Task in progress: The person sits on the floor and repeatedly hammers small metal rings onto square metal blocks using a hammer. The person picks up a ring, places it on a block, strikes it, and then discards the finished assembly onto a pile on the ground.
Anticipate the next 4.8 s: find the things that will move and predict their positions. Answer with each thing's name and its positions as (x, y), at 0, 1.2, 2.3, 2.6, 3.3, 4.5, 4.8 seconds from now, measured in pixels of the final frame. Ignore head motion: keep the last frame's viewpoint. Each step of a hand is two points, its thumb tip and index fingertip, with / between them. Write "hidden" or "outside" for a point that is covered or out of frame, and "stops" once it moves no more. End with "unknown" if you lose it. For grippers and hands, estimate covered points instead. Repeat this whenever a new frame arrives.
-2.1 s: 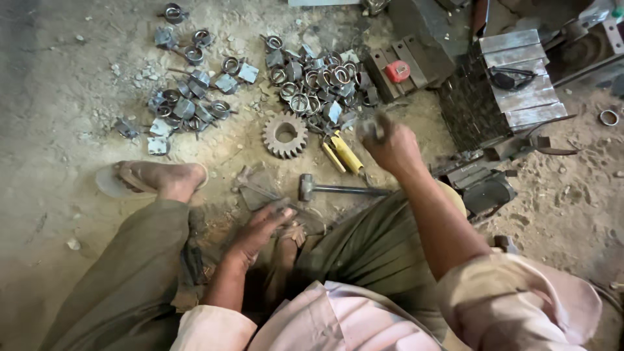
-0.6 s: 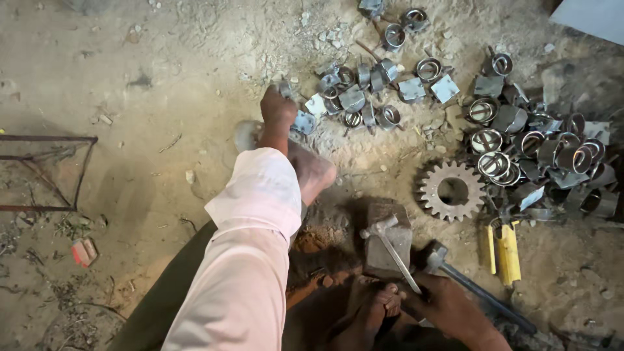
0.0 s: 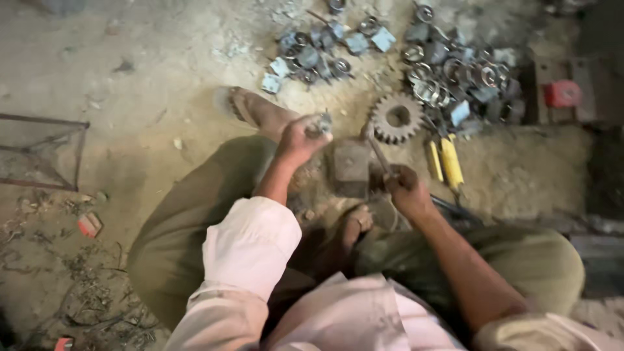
small metal-handled hammer: (378, 154) (371, 175) (372, 172) (388, 167) (365, 173) (382, 167) (376, 171)
metal ring on square plate: (320, 125) (350, 171) (352, 172) (356, 177) (352, 172) (352, 172) (354, 168)
left hand: (327, 135)/(324, 116) (348, 170)/(342, 149) (348, 167)/(337, 150) (342, 174)/(338, 145) (345, 171)/(339, 148) (343, 171)/(337, 145) (349, 166)/(337, 144)
right hand: (388, 181)/(388, 174) (383, 200)/(387, 181) (386, 197)/(386, 177) (397, 195)/(400, 177) (381, 201)/(382, 174) (393, 194)/(396, 175) (386, 194)/(391, 172)

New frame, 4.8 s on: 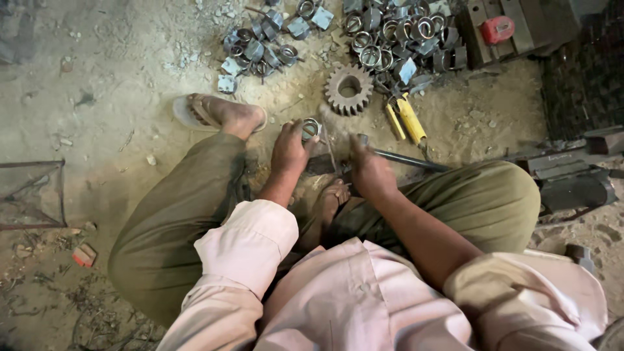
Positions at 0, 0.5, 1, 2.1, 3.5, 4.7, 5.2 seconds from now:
small metal-handled hammer: (340, 136) (339, 135) (349, 115) (354, 121) (342, 139) hidden (309, 179)
metal ring on square plate: (310, 130) (311, 132) (313, 129) (314, 130) (314, 130) (239, 173) (234, 175)
left hand: (317, 138)/(302, 118) (317, 141)/(304, 122) (318, 139)/(305, 120) (312, 143)/(311, 113) (316, 141)/(304, 121) (214, 182)/(244, 162) (223, 188)/(232, 161)
right hand: (353, 156)/(354, 135) (356, 156)/(354, 134) (359, 151)/(359, 132) (367, 151)/(369, 134) (356, 159)/(355, 143) (341, 182)/(334, 170) (331, 185)/(333, 177)

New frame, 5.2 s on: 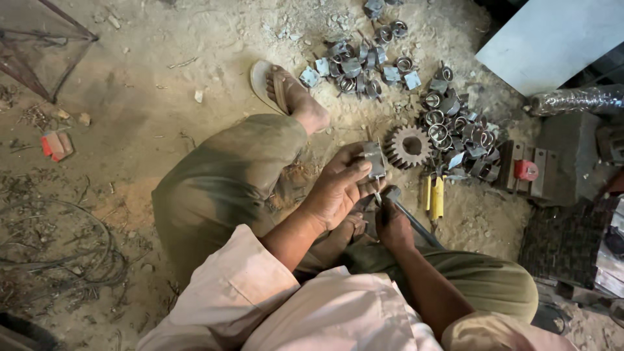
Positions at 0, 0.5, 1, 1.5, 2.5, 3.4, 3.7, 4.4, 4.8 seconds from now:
small metal-handled hammer: (376, 195) (376, 188) (383, 181) (379, 179) (395, 174) (400, 169) (400, 169) (402, 190) (387, 174)
metal ring on square plate: (371, 160) (370, 158) (341, 164) (347, 160) (360, 157) (398, 185) (424, 209) hidden hidden
left hand: (363, 166)/(370, 148) (368, 165)/(365, 148) (351, 166)/(341, 159) (355, 165)/(345, 154) (363, 165)/(358, 154) (399, 189)/(399, 172) (394, 194)/(393, 178) (389, 188)/(389, 180) (365, 131)/(362, 126)
right hand: (378, 209)/(381, 203) (381, 208)/(382, 194) (389, 207)/(392, 195) (386, 207)/(388, 193) (395, 203)/(398, 191) (397, 197)/(397, 201) (427, 211)/(434, 212) (417, 198)/(422, 189) (390, 197)/(394, 200)

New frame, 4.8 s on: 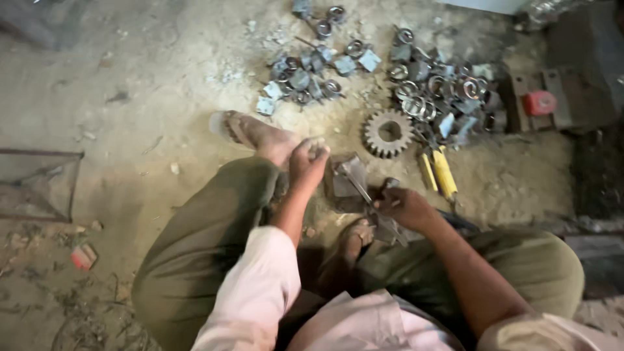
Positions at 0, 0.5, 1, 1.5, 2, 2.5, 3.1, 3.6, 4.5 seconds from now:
small metal-handled hammer: (359, 188) (356, 184) (352, 179) (368, 181) (387, 184) (387, 184) (379, 175) (373, 178) (386, 178)
metal ring on square plate: (265, 105) (268, 102) (265, 97) (313, 133) (334, 165) (336, 168) stops
left hand: (327, 149)/(324, 143) (271, 106)/(263, 99) (270, 94)/(255, 95) (297, 125)/(313, 130) (331, 162)/(331, 161) (347, 180)/(332, 157) (354, 182)/(336, 160) (354, 181)/(339, 161) (342, 185)/(347, 154)
right hand: (377, 206)/(386, 205) (375, 224)/(376, 224) (367, 219)/(373, 216) (379, 205)/(382, 200) (390, 206)/(394, 207) (391, 209)/(395, 191) (382, 207)/(385, 188) (381, 204)/(382, 188) (391, 204)/(393, 184)

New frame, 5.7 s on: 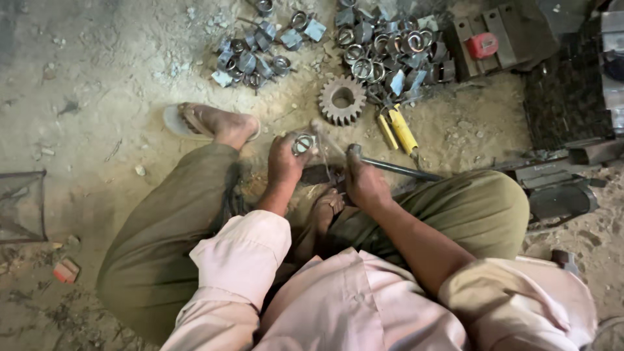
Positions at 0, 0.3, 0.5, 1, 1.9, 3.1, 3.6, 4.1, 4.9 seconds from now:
small metal-handled hammer: (331, 144) (332, 146) (347, 137) (344, 136) (338, 137) (338, 136) (335, 144) (339, 148) (342, 183)
metal ring on square plate: (303, 145) (304, 144) (308, 141) (308, 132) (307, 137) (305, 136) (305, 138) (302, 139) (266, 174)
left hand: (317, 149)/(299, 133) (315, 151)/(299, 134) (306, 154)/(303, 127) (317, 144)/(299, 113) (315, 148)/(301, 125) (313, 144)/(298, 124) (314, 145)/(300, 124) (310, 142)/(296, 125) (237, 176)/(264, 164)
right hand: (349, 169)/(353, 151) (350, 169)/(350, 155) (360, 163)/(362, 155) (356, 161)/(359, 148) (349, 165)/(355, 142) (350, 166)/(353, 148) (351, 171)/(355, 162) (355, 175)/(358, 163) (349, 208)/(353, 169)

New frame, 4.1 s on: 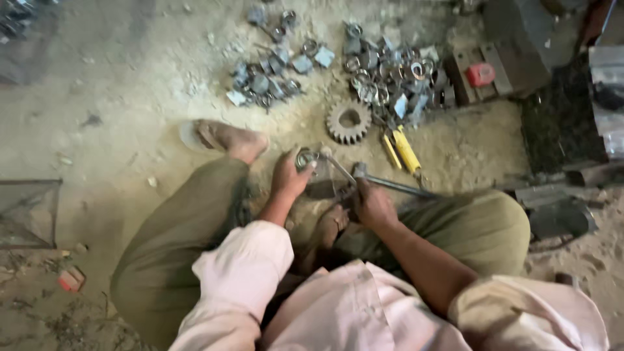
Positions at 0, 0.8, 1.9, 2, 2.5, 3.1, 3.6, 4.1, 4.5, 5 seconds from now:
small metal-handled hammer: (340, 169) (341, 202) (337, 167) stops
metal ring on square plate: (306, 159) (273, 187) (286, 189) (290, 186) (298, 179) (296, 180) stops
left hand: (314, 162)/(301, 146) (246, 188)/(272, 177) (263, 180)/(286, 177) (270, 178)/(289, 173) (282, 167)/(299, 170) (284, 169)/(299, 168) (287, 169)/(297, 168) (283, 168)/(296, 175) (286, 170)/(293, 177) (281, 175)/(293, 176)
right hand: (355, 195)/(358, 184) (349, 226)/(353, 188) (493, 40)/(498, 19) (480, 48)/(483, 28) (481, 70)/(494, 65) (510, 77)/(510, 71) (521, 89)/(522, 85) (519, 92)/(521, 88) (524, 91)/(520, 87) (525, 93)/(524, 89)

